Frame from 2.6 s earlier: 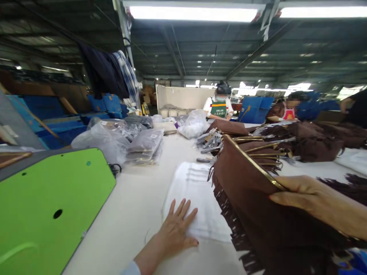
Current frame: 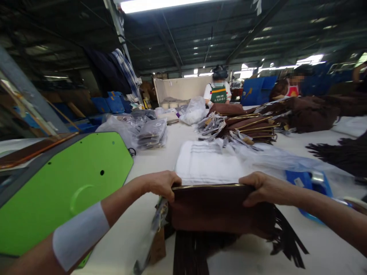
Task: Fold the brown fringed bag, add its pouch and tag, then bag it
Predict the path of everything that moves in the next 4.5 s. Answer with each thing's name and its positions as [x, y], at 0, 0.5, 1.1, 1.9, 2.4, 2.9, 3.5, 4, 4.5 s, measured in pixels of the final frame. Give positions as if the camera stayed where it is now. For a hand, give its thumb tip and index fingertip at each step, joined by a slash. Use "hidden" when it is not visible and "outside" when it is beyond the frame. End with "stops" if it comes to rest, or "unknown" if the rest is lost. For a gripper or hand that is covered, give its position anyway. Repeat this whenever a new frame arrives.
brown fringed bag: [221, 212] [213, 155] [207, 152] [207, 212] [213, 212] [208, 217] [207, 213] [198, 209] [197, 208]
brown cardboard hang tag: [158, 246] [165, 200] [171, 168] hidden hidden hidden hidden hidden hidden
plastic-wrapped wrist strap: [149, 241] [172, 173] [166, 172] [146, 196] [146, 196] [146, 196] [146, 196] [143, 198] [146, 207]
left hand: [173, 202]/[178, 197] [166, 144]/[170, 147] [164, 136]/[167, 140] [233, 237]/[238, 222] [229, 237]/[236, 222] [230, 245]/[238, 234] [215, 238]/[213, 222] [136, 215]/[149, 200] [136, 206]/[146, 201]
right hand: [248, 206]/[248, 201] [243, 151]/[255, 150] [234, 143]/[244, 144] [263, 255]/[243, 242] unknown

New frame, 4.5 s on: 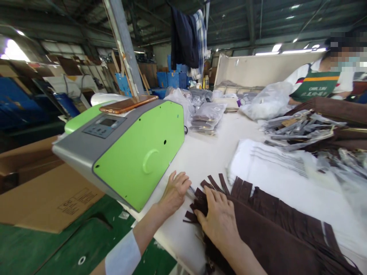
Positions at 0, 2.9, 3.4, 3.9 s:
brown fringed bag: [261, 237] [273, 237] [284, 248] [284, 246]
plastic-wrapped wrist strap: [190, 192] hidden [178, 205] [178, 205]
left hand: [182, 185]/[190, 185] [233, 201]/[230, 199] [280, 272]/[283, 266] [256, 255]/[267, 256]

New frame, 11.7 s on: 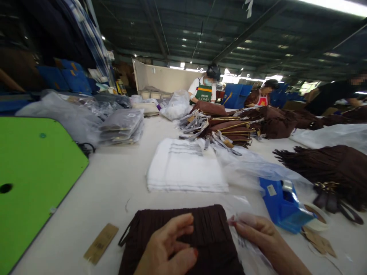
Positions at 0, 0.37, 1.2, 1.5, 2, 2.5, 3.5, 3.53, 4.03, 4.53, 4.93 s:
small clear plastic pouch: [248, 241] outside [188, 260] [190, 268] [184, 255] [183, 238] [173, 228] [172, 229] [168, 240] stops
left hand: [191, 251]/[189, 221] [186, 249]/[186, 252] [155, 241]/[163, 250] outside/[175, 234] [158, 240]/[159, 260] [154, 231]/[158, 217] [181, 260]/[177, 235] [171, 253]/[169, 233] outside unknown
right hand: [234, 223]/[227, 227] outside [194, 242]/[198, 247] [188, 249]/[195, 252] [193, 247]/[196, 241] [199, 222]/[201, 214] unknown

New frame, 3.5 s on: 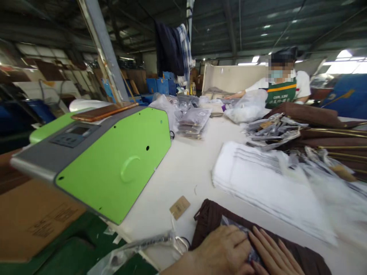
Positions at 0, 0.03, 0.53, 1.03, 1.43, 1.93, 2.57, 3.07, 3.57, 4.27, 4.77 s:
small clear plastic pouch: [244, 237] [244, 237] [241, 249] [246, 258] [243, 254] [243, 250] [250, 246] [242, 244] [252, 245] [271, 247] [255, 248]
brown cardboard hang tag: [179, 207] [179, 207] [179, 207] [179, 207] [179, 203] [215, 224] [240, 252] [236, 251] [238, 252] [239, 258] [239, 258]
plastic-wrapped wrist strap: [138, 247] [138, 247] [138, 247] [138, 247] hidden hidden hidden outside [188, 235] [245, 246] [232, 249]
left hand: outside/[252, 248] [245, 261]/[242, 239] [168, 244]/[164, 259] unknown

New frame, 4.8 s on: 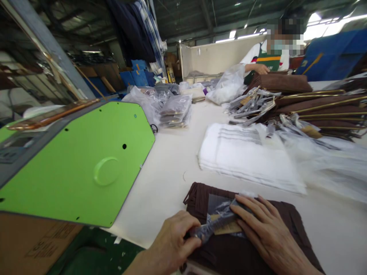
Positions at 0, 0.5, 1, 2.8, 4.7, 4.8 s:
brown fringed bag: [244, 231] [244, 231] [244, 231] [244, 231] [239, 207] [245, 206]
small clear plastic pouch: [224, 209] [224, 209] [224, 209] [224, 209] [243, 203] [245, 204]
brown cardboard hang tag: [226, 225] [226, 225] [226, 225] [226, 225] [227, 207] [228, 207]
plastic-wrapped wrist strap: [218, 222] [217, 221] [219, 226] [226, 238] [250, 215] hidden
left hand: [191, 241]/[198, 234] [186, 243]/[198, 237] [185, 238]/[192, 241] outside [210, 189]/[216, 185] [220, 169]/[223, 165]
right hand: [240, 223]/[230, 208] [243, 227]/[238, 212] [245, 229]/[237, 210] unknown

